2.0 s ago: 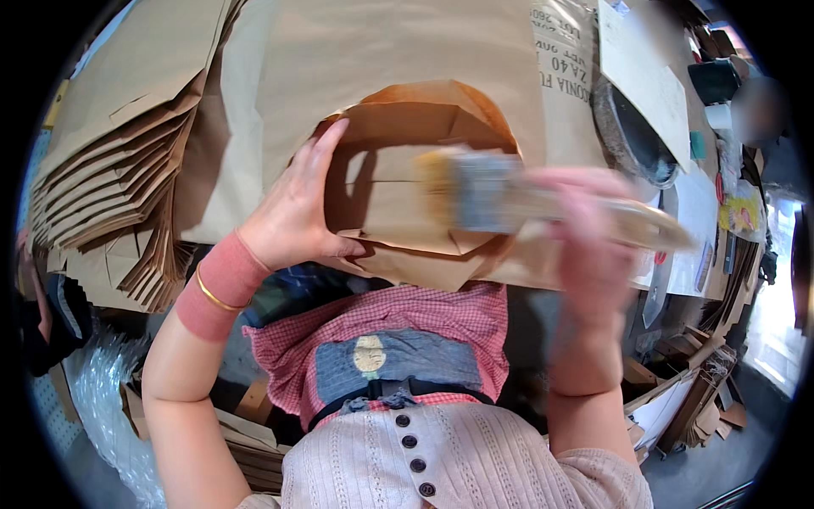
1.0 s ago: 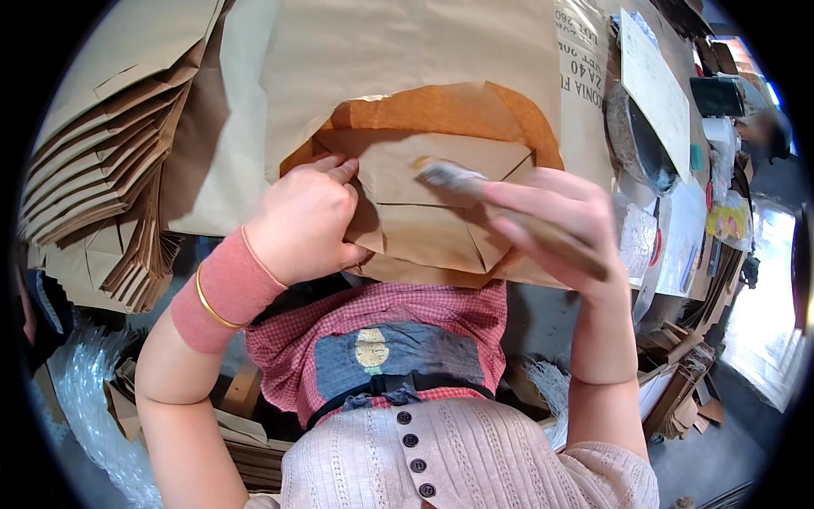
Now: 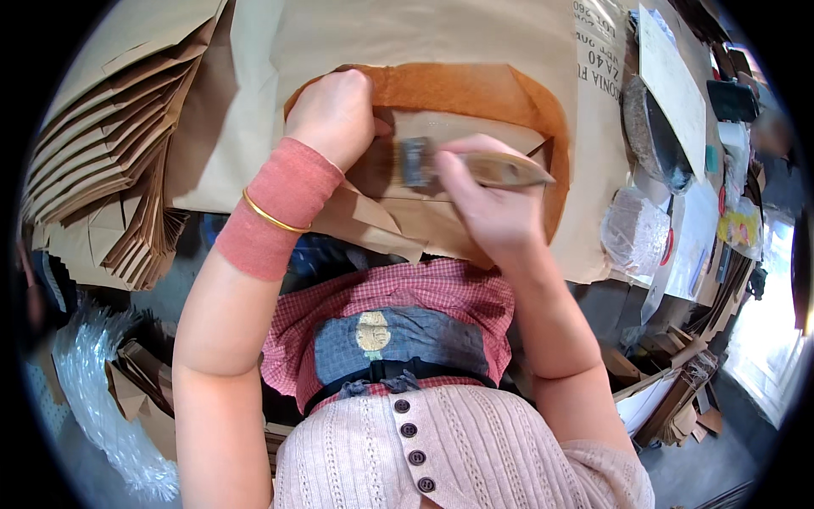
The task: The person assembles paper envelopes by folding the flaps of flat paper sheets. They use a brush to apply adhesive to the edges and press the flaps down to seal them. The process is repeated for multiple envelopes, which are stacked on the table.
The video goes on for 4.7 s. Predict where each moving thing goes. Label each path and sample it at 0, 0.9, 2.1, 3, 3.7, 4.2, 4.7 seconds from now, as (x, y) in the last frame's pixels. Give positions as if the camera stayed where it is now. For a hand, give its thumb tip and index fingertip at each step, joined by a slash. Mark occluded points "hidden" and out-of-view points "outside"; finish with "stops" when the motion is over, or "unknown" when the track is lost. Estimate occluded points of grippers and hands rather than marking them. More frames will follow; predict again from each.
wooden-handled glue brush: (455, 165) (509, 79) (525, 259) (433, 172) (507, 241) (591, 152) (525, 56)
brown paper envelope bag: (426, 89) (441, 87) (432, 80) (424, 75) (429, 83) (437, 49) (429, 48)
left hand: (377, 127)/(355, 120) (381, 141)/(385, 95) (391, 163)/(388, 98) (384, 98)/(398, 72) (374, 102)/(392, 75) (364, 149)/(384, 116) (369, 152)/(387, 112)
right hand: (450, 159)/(450, 167) (546, 104)/(526, 84) (525, 254)/(518, 238) (428, 160)/(425, 166) (504, 243)/(506, 226) (568, 146)/(561, 137) (506, 51)/(508, 49)

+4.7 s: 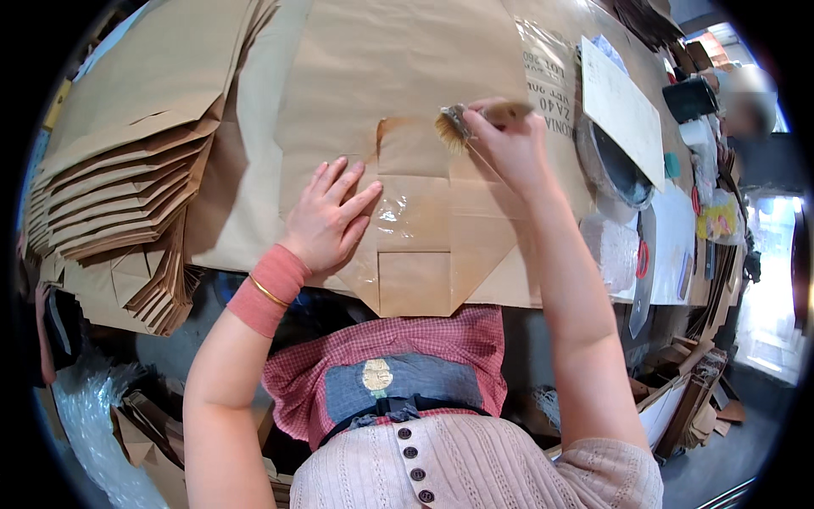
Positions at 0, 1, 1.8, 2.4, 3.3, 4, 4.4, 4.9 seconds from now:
wooden-handled glue brush: (483, 118) (424, 113) (615, 236) stops
brown paper envelope bag: (404, 121) (406, 106) (404, 100) (403, 131) (404, 141) (401, 139) (405, 133) (400, 66)
left hand: (362, 216)/(374, 181) (369, 221)/(354, 195) (348, 217)/(342, 191) (326, 198)/(330, 190) (346, 273)/(343, 256) (365, 199)/(332, 196) (390, 262)/(378, 188) (440, 230)/(437, 205)
right hand: (467, 116)/(469, 113) (396, 109)/(403, 117) (615, 262)/(618, 239) (489, 210)/(481, 194) (478, 265)/(483, 257) (455, 201)/(475, 205) (402, 258)/(425, 197) (491, 250)/(519, 199)

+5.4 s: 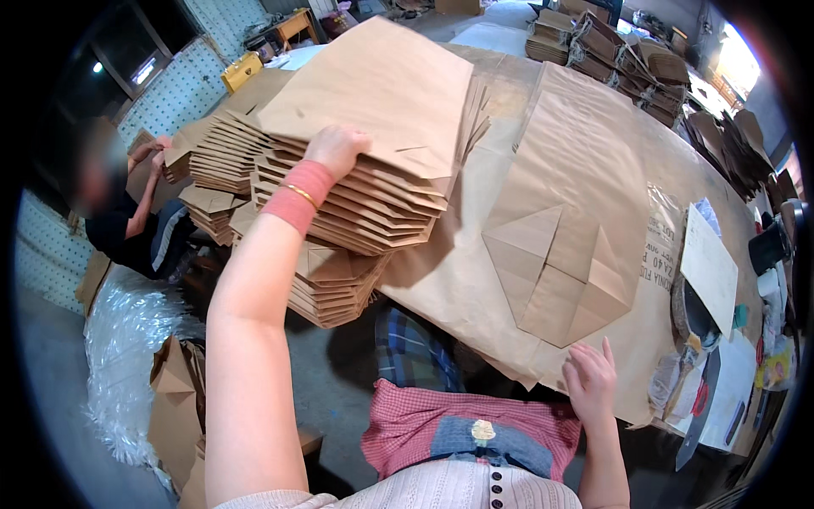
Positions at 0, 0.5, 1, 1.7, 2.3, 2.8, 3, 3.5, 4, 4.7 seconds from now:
brown paper envelope bag: (379, 95) (408, 118) stops
brown paper envelope bag: (572, 197) (577, 208) (582, 227) (569, 291) (572, 296) (577, 291) (581, 289) (577, 298) (573, 294) (574, 286)
left hand: (356, 148)/(364, 149) (487, 266)/(506, 251) (497, 287)/(512, 270) (501, 288)/(499, 285) (513, 352)/(521, 287) (557, 304)/(553, 278) (541, 300)/(538, 282) (536, 290)/(546, 285) (537, 297)/(549, 297) (538, 304)/(549, 302)
right hand: (572, 367)/(575, 353) (593, 323)/(587, 291) (601, 336)/(598, 320) (613, 350)/(618, 343) (569, 375)/(608, 334) (605, 327)/(606, 319) (607, 334)/(612, 321) (544, 304)/(544, 304) (596, 308)/(596, 304) (574, 310)/(573, 312)

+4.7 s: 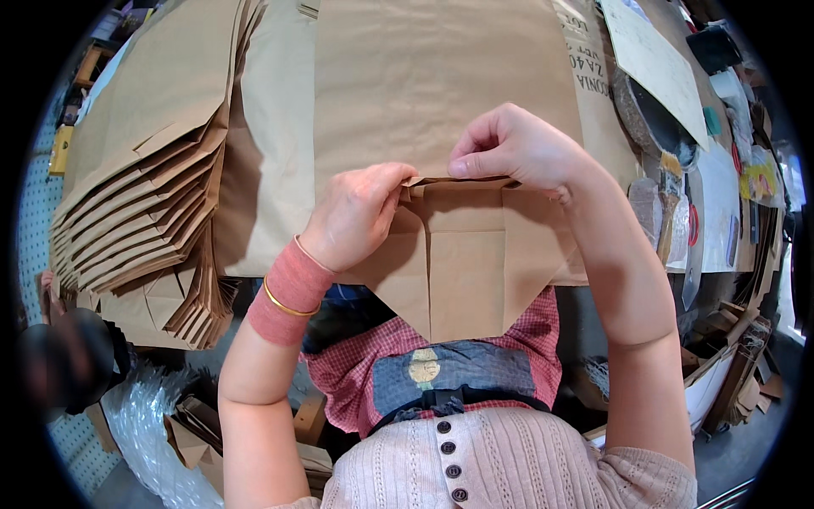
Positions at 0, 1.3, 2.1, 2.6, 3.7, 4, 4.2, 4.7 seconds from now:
brown paper envelope bag: (443, 134) (448, 132) (450, 141) (443, 153) (455, 158) (453, 158) stops
left hand: (395, 186)/(411, 175) (387, 185)/(411, 171) (394, 181)/(408, 173) stops
right hand: (454, 172)/(457, 172) (458, 170)/(456, 162) (438, 188)/(446, 192) (428, 178)/(429, 180) (415, 232)/(424, 217) (398, 196)/(404, 201) (400, 193)/(405, 200) (403, 189)/(409, 201)

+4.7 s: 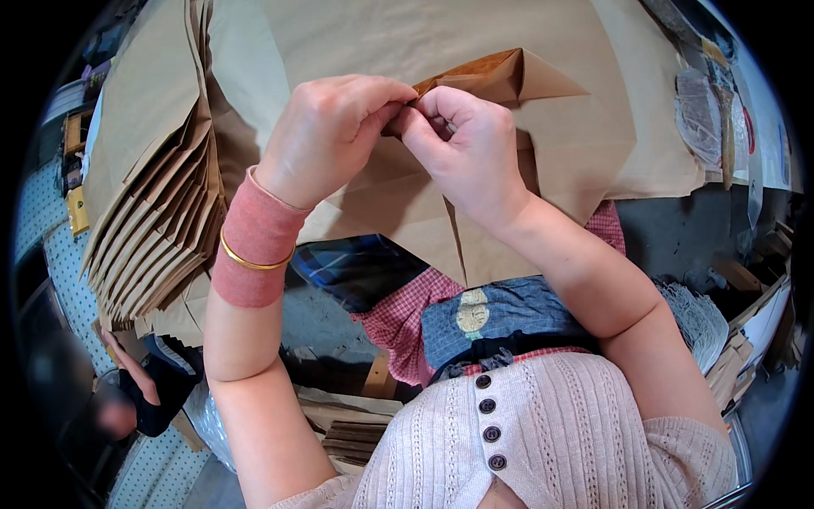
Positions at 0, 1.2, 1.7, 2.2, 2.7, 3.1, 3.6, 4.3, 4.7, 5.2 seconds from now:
brown paper envelope bag: (448, 74) (439, 81) (439, 85) (441, 88) (438, 88) (439, 90) (438, 92) stops
left hand: (387, 104)/(405, 93) (399, 112)/(410, 98) (405, 116)/(410, 110) (407, 116)/(413, 113) (408, 111)/(410, 107) (402, 129)/(404, 121) (405, 135)/(403, 131) (402, 128)/(397, 122) (401, 128)/(394, 125) (400, 134)/(398, 128)
right hand: (403, 117)/(415, 128) (431, 116)/(439, 99) (435, 120)/(444, 123) (442, 134)/(447, 132) (444, 144)/(440, 134) (445, 144)/(442, 133) (447, 143)/(441, 134) (451, 154)/(442, 146) (450, 157)/(444, 148) (445, 158)/(445, 151)

